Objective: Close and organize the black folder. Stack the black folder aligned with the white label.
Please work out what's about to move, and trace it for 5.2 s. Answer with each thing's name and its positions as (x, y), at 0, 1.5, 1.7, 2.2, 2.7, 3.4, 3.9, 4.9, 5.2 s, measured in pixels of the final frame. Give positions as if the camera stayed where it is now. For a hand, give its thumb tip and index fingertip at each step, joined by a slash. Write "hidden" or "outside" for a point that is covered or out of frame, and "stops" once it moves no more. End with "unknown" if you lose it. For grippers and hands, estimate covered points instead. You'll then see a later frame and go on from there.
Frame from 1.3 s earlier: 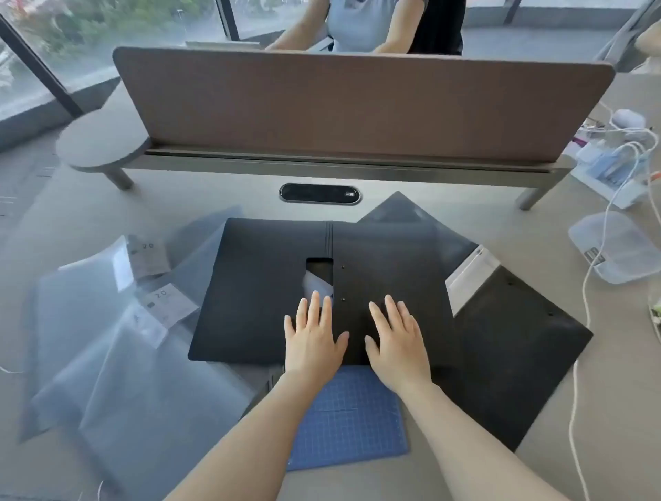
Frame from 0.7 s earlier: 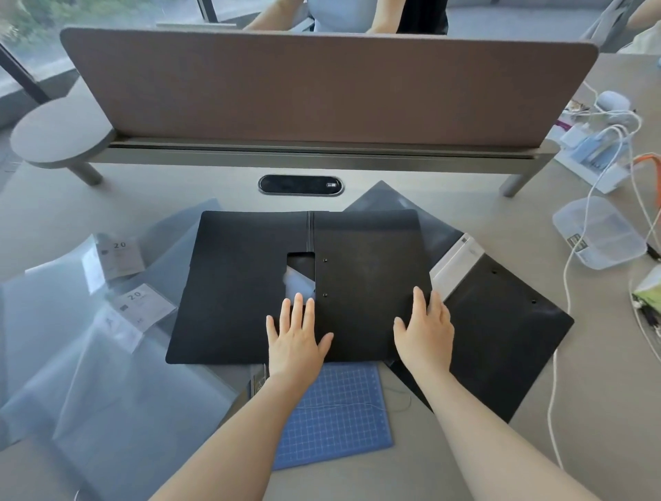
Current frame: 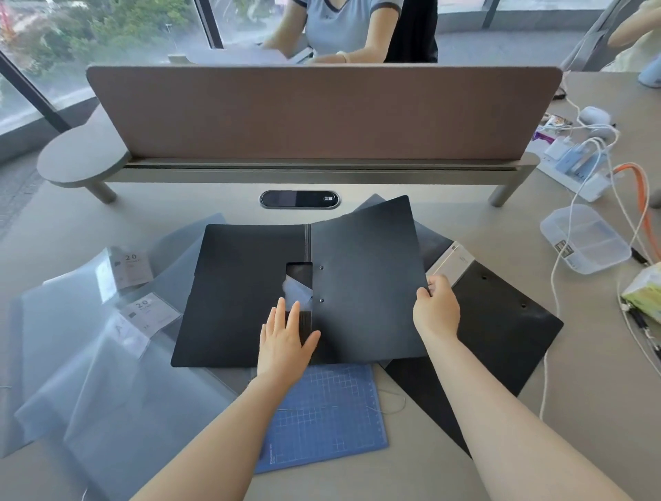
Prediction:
plain black folder: (308, 289) (297, 252) (312, 288) (320, 357) (318, 370) (298, 342) stops
black folder with white label: (475, 305) (475, 305) (475, 305) (475, 305) (475, 305) (475, 305) (475, 305) (463, 264) (494, 253)
left hand: (315, 329)/(293, 300) (255, 297)/(255, 277) (270, 319)/(273, 307) (273, 370)/(268, 379) (275, 392)/(254, 378) (371, 347)/(357, 312) (421, 324)/(407, 281) (432, 295)/(415, 260) (456, 280)/(430, 240)
right hand: (429, 290)/(426, 282) (375, 256)/(375, 242) (373, 293)/(370, 271) (368, 359)/(367, 343) (363, 369)/(380, 362) (413, 316)/(422, 290) (457, 284)/(477, 255) (463, 237)/(470, 242) (490, 205)/(494, 217)

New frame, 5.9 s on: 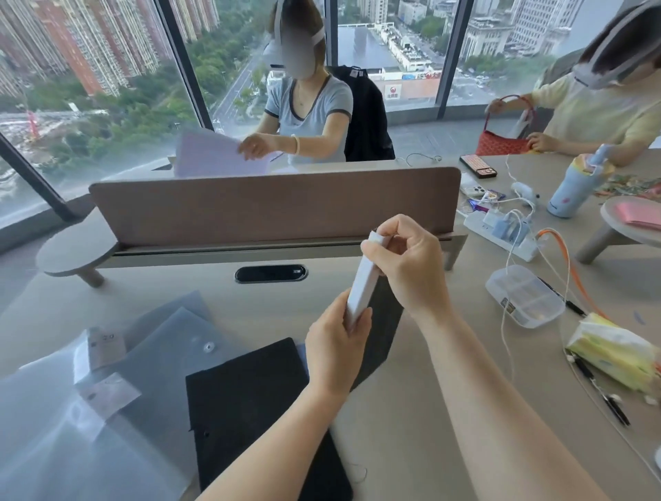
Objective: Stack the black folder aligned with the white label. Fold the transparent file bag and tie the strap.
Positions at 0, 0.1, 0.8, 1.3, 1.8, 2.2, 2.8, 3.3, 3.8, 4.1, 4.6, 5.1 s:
plain black folder: (256, 413) (256, 413) (256, 413) (256, 413) (232, 483) outside outside outside (275, 488) (274, 490) (278, 477) (278, 477)
black folder with white label: (374, 315) (358, 309) (283, 353) (278, 432) (272, 442) (281, 446) (284, 444) (313, 435) (350, 415) (348, 414) (362, 379) (362, 379)
left hand: (365, 308)/(361, 300) (342, 304)/(340, 313) (210, 324)/(217, 327) (202, 411)/(206, 408) (201, 437)/(202, 427) (200, 442)/(211, 419) (212, 455)/(213, 455) (239, 442)/(246, 431) (283, 417)/(288, 400) (277, 421)/(280, 397) (248, 414)/(243, 395) (168, 430)/(134, 417)
right hand: (366, 241)/(377, 247) (344, 239)/(349, 236) (328, 323)/(338, 297) (316, 396)/(306, 379) (315, 414)/(309, 380) (324, 418)/(316, 394) (330, 422)/(326, 414) (355, 424)/(357, 413) (398, 419)/(386, 405) (389, 410)/(391, 398) (327, 372)/(324, 355) (224, 383)/(226, 346)

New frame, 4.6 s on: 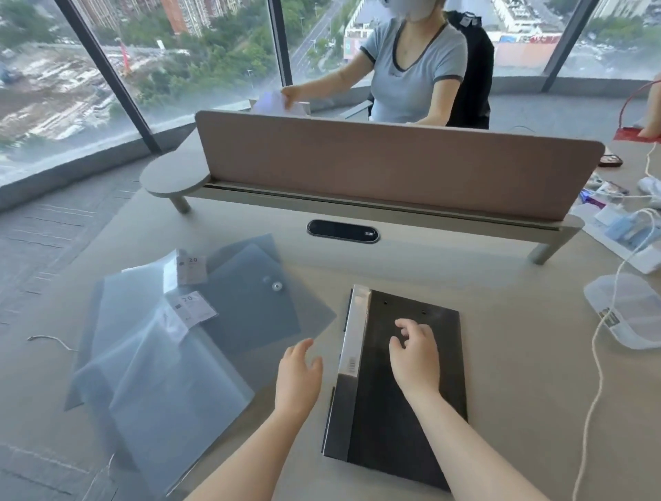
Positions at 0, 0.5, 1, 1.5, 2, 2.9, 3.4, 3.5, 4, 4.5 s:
transparent file bag with string: (181, 356) (181, 356) (181, 356) (179, 352) (190, 316) (201, 306) (227, 353) (226, 363) (223, 376) (216, 375)
left hand: (314, 357)/(310, 339) (242, 352)/(214, 334) (231, 349)/(190, 334) (227, 349)/(187, 338) (195, 337)/(157, 338) (182, 318)/(176, 302) (193, 357)/(190, 350) (192, 368)/(189, 362) (195, 382)/(182, 378) (257, 382)/(247, 345)
right hand: (396, 338)/(395, 321) (293, 324)/(298, 291) (290, 303)/(298, 279) (294, 286)/(294, 281) (292, 267)/(282, 264) (297, 272)/(293, 270) (290, 333)/(290, 317) (291, 343)/(286, 329) (287, 361)/(289, 349) (288, 361)/(290, 350)

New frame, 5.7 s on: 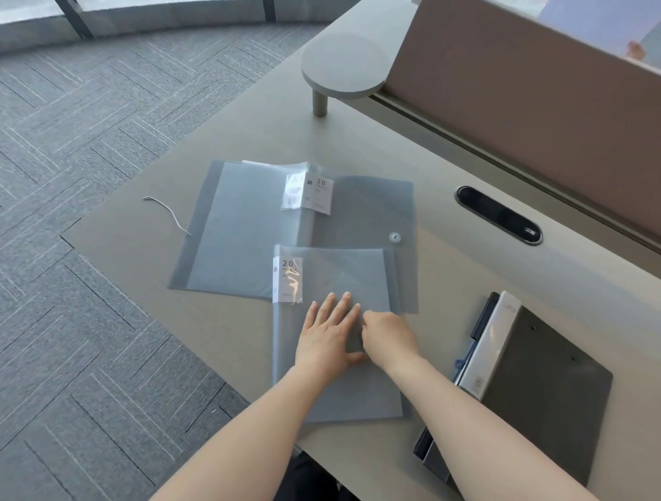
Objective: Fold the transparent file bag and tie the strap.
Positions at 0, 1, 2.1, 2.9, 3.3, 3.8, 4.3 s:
transparent file bag with string: (339, 333) (339, 332) (340, 341) (522, 377) (537, 421) (526, 420) (539, 401)
left hand: (368, 349)/(357, 299) (365, 350)/(355, 299) (282, 311)/(275, 302) (474, 317)/(489, 315) (487, 360)/(495, 351) (485, 364)/(477, 349) (452, 359)/(445, 347)
right hand: (370, 325)/(370, 323) (382, 299)/(383, 309) (396, 332)/(403, 335) (585, 397)/(571, 406) (602, 454)/(598, 470) (585, 460)/(591, 462) (579, 424)/(569, 427)

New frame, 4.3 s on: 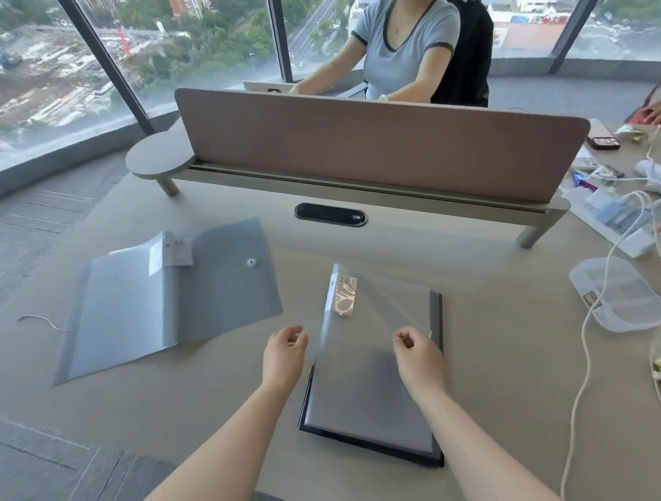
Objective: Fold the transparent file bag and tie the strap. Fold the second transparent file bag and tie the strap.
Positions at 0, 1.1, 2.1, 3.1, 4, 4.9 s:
transparent file bag with string: (168, 296) (168, 296) (166, 293) (180, 213) (217, 310) (213, 327)
left hand: (301, 334)/(301, 329) (176, 313)/(152, 300) (173, 311)/(154, 299) (115, 263)/(119, 249) (169, 339)/(172, 331) (172, 358)/(148, 343)
right hand: (399, 338)/(392, 344) (265, 298)/(277, 292) (259, 279)/(253, 277) (245, 236)/(234, 226) (268, 319)/(271, 301) (267, 318)/(269, 310)

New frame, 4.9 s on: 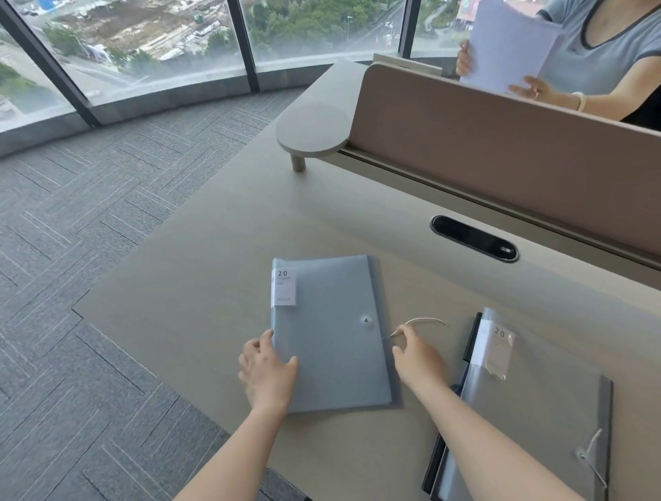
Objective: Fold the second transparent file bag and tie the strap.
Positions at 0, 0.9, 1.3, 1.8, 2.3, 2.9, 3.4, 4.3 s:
left hand: (292, 358)/(269, 332) (357, 358)/(348, 316) stops
right hand: (397, 347)/(396, 335) (411, 334)/(407, 333) (405, 347)/(410, 352) (406, 335)/(402, 339) (408, 336)/(407, 338) (364, 306)/(366, 313) (369, 327)/(373, 338) (376, 300)/(380, 302)

